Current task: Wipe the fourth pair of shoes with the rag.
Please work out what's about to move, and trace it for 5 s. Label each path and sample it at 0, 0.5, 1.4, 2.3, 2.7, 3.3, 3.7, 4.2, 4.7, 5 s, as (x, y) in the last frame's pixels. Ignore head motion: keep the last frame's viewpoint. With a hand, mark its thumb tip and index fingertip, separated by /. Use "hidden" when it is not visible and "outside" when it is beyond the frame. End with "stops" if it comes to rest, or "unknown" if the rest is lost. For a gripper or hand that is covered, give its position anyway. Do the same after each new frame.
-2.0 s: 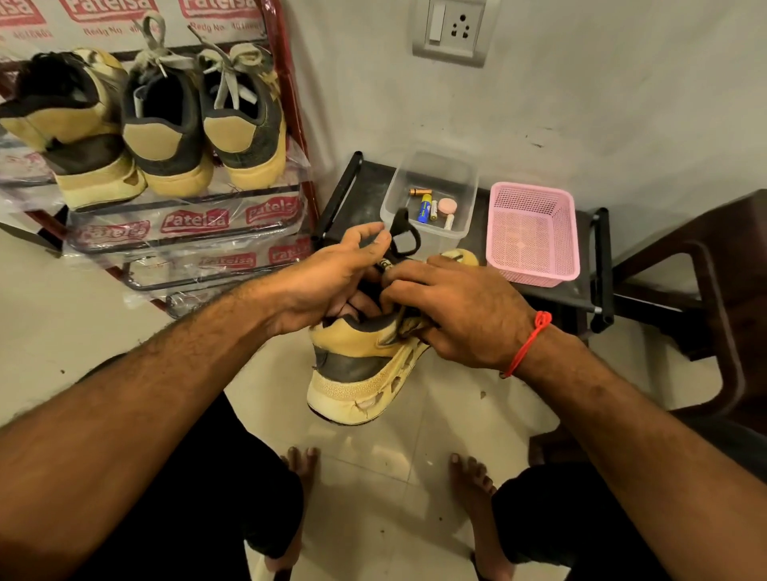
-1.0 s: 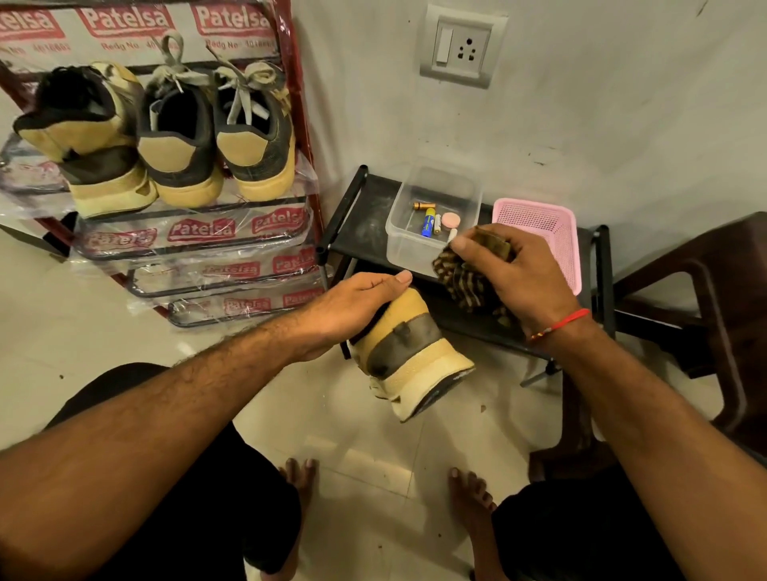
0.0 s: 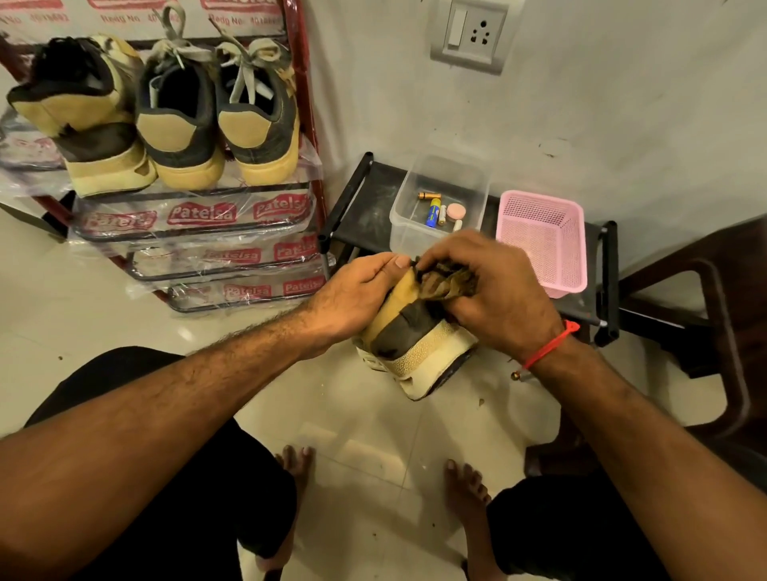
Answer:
yellow and grey sneaker with black laces: (413, 338) (412, 329) (404, 329) (401, 285) (382, 259) (377, 260) (413, 328) (343, 225) (303, 303) (218, 280)
brown and black striped rag: (446, 283) (455, 275) (434, 270) (451, 269) (397, 314) (405, 330) (443, 250) (410, 365) (438, 301) (391, 286)
left hand: (409, 254)/(423, 279) (403, 241)/(414, 279) (397, 245)/(415, 262) (435, 263)/(407, 237) (346, 197)/(352, 202) (324, 197)/(341, 200) (379, 236)/(388, 237) (273, 166)/(300, 162) (360, 209)/(337, 207) (234, 244)/(244, 192)
right hand: (428, 291)/(420, 270) (430, 280)/(426, 258) (449, 274)/(437, 246) (430, 260)/(442, 239) (382, 319)/(392, 286) (397, 334)/(398, 307) (435, 245)/(445, 224) (408, 370)/(402, 335) (432, 261)/(437, 246) (390, 249)/(393, 233)

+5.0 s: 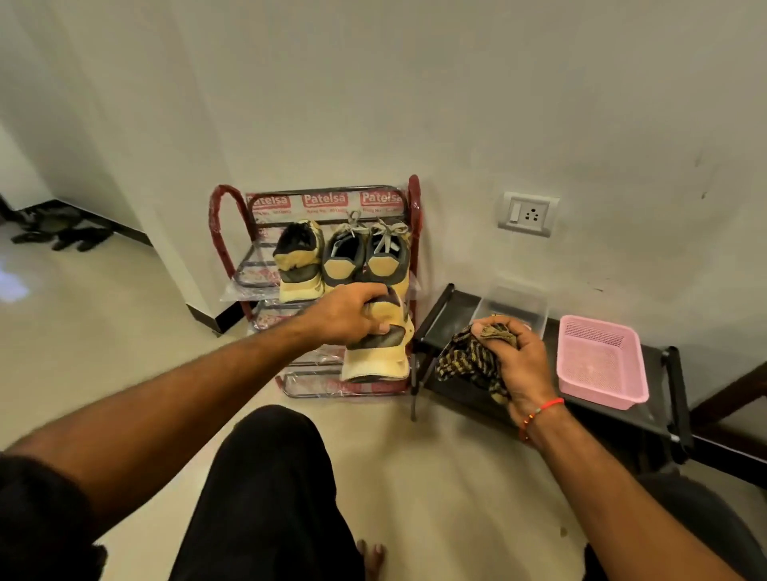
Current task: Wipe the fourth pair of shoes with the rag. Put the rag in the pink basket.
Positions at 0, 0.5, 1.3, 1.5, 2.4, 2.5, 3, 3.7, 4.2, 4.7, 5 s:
yellow and grey sneaker with black laces: (380, 341) (306, 332) (247, 229) (251, 242) (250, 261) stops
brown and black striped rag: (473, 357) (391, 330) (348, 303) (348, 307) (399, 319) (426, 322) (482, 354) (466, 377) (467, 391) (481, 399) (499, 369)
left hand: (389, 324)/(395, 299) (260, 342)/(283, 317) (226, 256)/(234, 242) (239, 268)/(247, 256) (359, 286)/(352, 278) (413, 306)/(417, 321) (458, 339)/(477, 335) (464, 330)/(478, 332) (473, 328)/(488, 334) (501, 371)/(490, 352) (494, 385)/(501, 341)
right hand: (473, 335)/(476, 324) (395, 304)/(391, 299) (345, 299)/(353, 282) (347, 305)/(355, 289) (413, 309)/(405, 300) (441, 308)/(429, 297) (496, 349)/(495, 335) (481, 364)/(484, 369) (473, 399)/(474, 388) (497, 349)/(480, 370) (512, 367)/(494, 369)

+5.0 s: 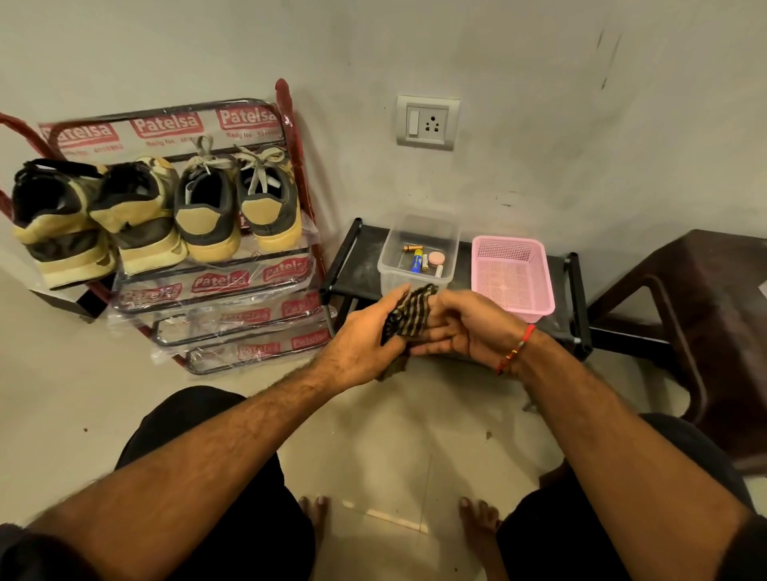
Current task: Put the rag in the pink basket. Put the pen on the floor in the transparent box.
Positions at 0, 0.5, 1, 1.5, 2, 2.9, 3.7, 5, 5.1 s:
brown and black striped rag: (407, 317) (397, 334) (448, 301) (500, 253) (490, 269) (499, 287) (498, 279) stops
left hand: (405, 334)/(408, 282) (396, 306)/(398, 297) (439, 260)/(441, 252) (491, 225)/(482, 217) (482, 242)/(477, 233) (483, 304)/(485, 292) (553, 343)/(544, 304) outside outside
right hand: (422, 312)/(403, 316) (423, 307)/(426, 297) (488, 268)/(492, 263) (541, 224)/(548, 221) (528, 241)/(532, 238) (529, 282)/(528, 278) (561, 332)/(556, 320) outside outside

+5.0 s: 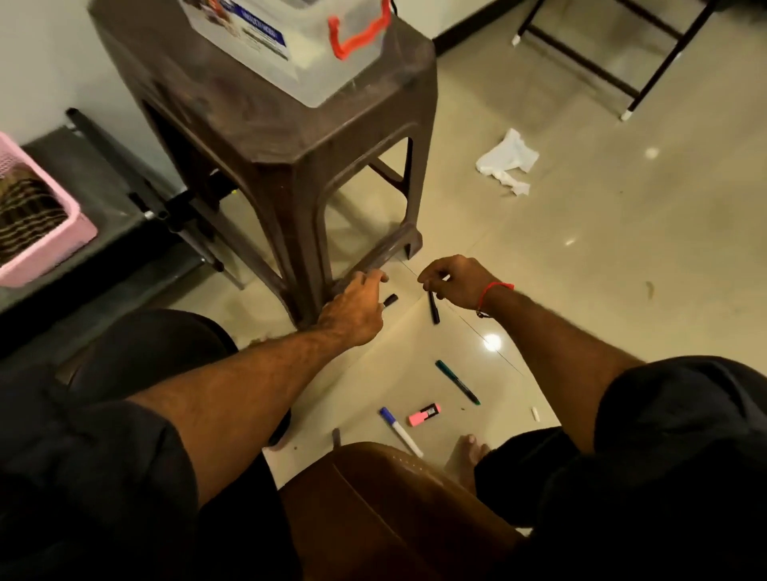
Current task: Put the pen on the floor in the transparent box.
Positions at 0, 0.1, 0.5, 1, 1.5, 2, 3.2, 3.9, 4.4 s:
white marker with black cap: (386, 303) (386, 303) (386, 303) (384, 303) (392, 301) (404, 291) outside hidden hidden
black pen: (434, 307) (434, 307) (434, 307) (432, 294) (418, 309) (426, 306) outside outside hidden
left hand: (381, 303)/(384, 277) (384, 308)/(389, 282) (373, 321)/(370, 309) (370, 327)/(362, 314) (385, 323)/(378, 323) (393, 313)/(389, 314) outside/(238, 10) outside outside
right hand: (432, 283)/(424, 285) (437, 286)/(429, 288) (441, 314)/(440, 315) (432, 313)/(444, 302) (421, 318)/(435, 316) (421, 316)/(431, 323) outside outside outside

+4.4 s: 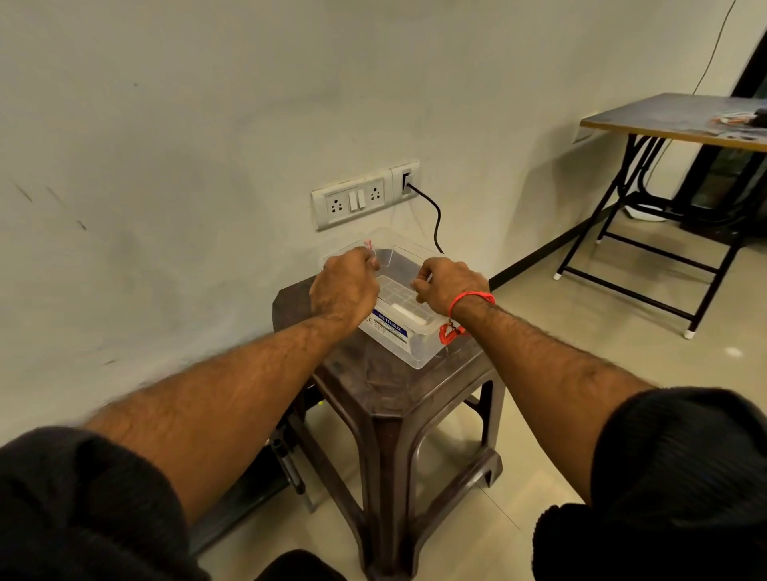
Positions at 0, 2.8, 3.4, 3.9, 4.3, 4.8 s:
white marker with blue cap: hidden outside (495, 515) (508, 359) (399, 277) (408, 299)
pink highlighter: hidden outside (534, 537) (529, 350) (436, 267) (417, 295)
left hand: (374, 260)/(372, 262) outside (467, 518)/(475, 534) (499, 386)/(498, 389) (406, 283)/(396, 274) (410, 301)/(399, 288)
right hand: (411, 279)/(419, 280) outside (529, 550)/(547, 555) (526, 365)/(537, 358) (433, 272)/(447, 265) (417, 284)/(429, 273)

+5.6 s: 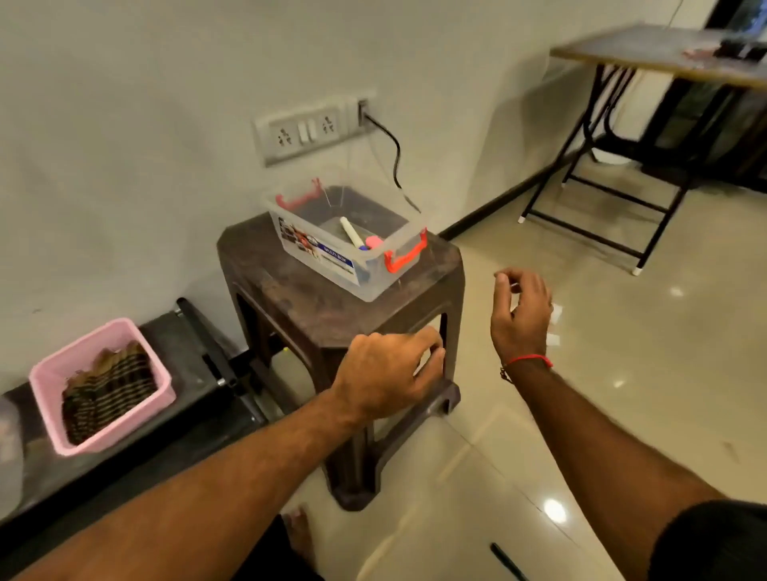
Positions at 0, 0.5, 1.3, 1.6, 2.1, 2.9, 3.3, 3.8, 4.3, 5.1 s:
green pen: (508, 562) (508, 562) (458, 548) (468, 469) (467, 301) (322, 227) (313, 231) (300, 236) (300, 236) hidden
transparent box with red handles: (346, 237) (346, 237) (346, 237) (346, 237) (346, 237) (346, 237) (346, 237) (347, 231) (333, 227) (332, 235)
left hand: (443, 346)/(434, 345) (471, 514)/(469, 490) (442, 508)/(447, 492) (443, 451)/(432, 454) (431, 310)/(429, 320) (316, 214)/(307, 209) (315, 218)/(307, 211) (329, 241)/(280, 213) (314, 245)/(288, 228) (314, 229)/(295, 230)
right hand: (504, 278)/(498, 278) (532, 534)/(527, 528) (456, 537)/(459, 542) (442, 455)/(440, 466) (461, 276)/(469, 284) (348, 227)/(359, 224) (389, 204)/(403, 184) (414, 221)/(435, 202) (418, 204)/(422, 191) (402, 216)/(420, 199)

